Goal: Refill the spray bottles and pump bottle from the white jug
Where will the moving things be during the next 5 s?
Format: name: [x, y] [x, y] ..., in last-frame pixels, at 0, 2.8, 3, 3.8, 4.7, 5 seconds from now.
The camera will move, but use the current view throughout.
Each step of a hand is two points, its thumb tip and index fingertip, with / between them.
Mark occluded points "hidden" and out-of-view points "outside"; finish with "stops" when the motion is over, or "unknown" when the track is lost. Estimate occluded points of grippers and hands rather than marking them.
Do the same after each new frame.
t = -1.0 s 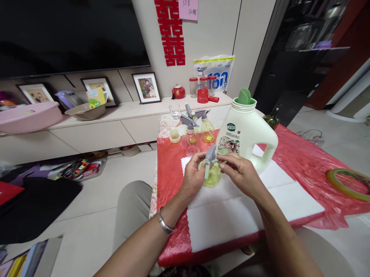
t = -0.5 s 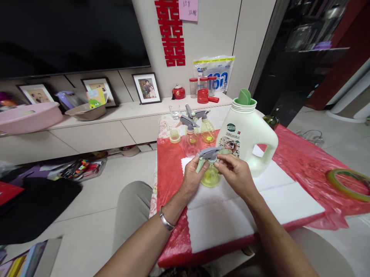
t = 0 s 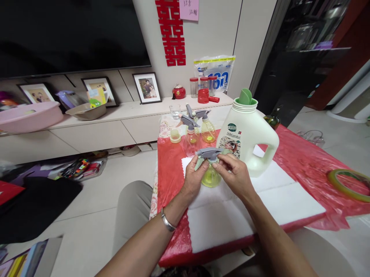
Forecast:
yellow spray bottle with grey and green trigger: [210, 174] [284, 132] [288, 133] stops
ribbed yellow spray bottle body: [208, 132] [208, 132] [208, 132] [208, 132] [194, 131] [206, 170]
grey spray head with cream trigger and tube: [202, 115] [202, 115] [202, 115] hidden [184, 71] [201, 134]
left hand: [210, 160]/[210, 153] [206, 178]/[211, 169] [205, 176]/[210, 167] [202, 115]/[204, 117] [181, 64]/[192, 68] [199, 134]/[211, 131]
right hand: [214, 163]/[213, 160] [293, 122]/[296, 125] unknown

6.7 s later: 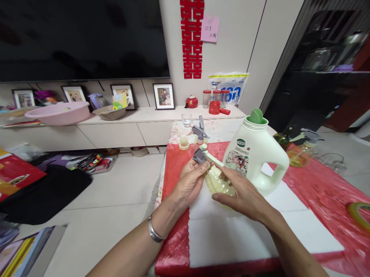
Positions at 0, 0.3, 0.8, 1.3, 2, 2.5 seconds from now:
ribbed yellow spray bottle body: [220, 187] [223, 195] [235, 200] [232, 189] [216, 180] [216, 186]
grey spray head with cream trigger and tube: [200, 156] [204, 153] [165, 144] [181, 166] [183, 171] [183, 171]
left hand: [211, 163]/[208, 157] [207, 169]/[207, 164] [173, 152]/[171, 150] [193, 169]/[187, 173] [210, 190]/[202, 175] [217, 203]/[210, 175]
right hand: [213, 195]/[215, 164] [219, 198]/[212, 169] [229, 206]/[225, 176] [228, 198]/[226, 169] [213, 187]/[218, 158] [281, 159]/[294, 141]

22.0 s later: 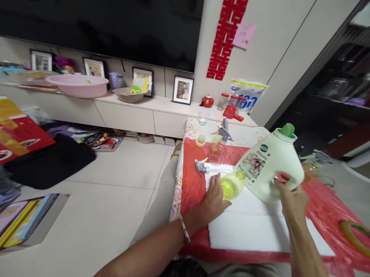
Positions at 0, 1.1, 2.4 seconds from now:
grey spray head with cream trigger and tube: [201, 166] [196, 172] [335, 176]
left hand: [228, 204]/[223, 176] [203, 172]/[203, 160] [218, 202]/[221, 196]

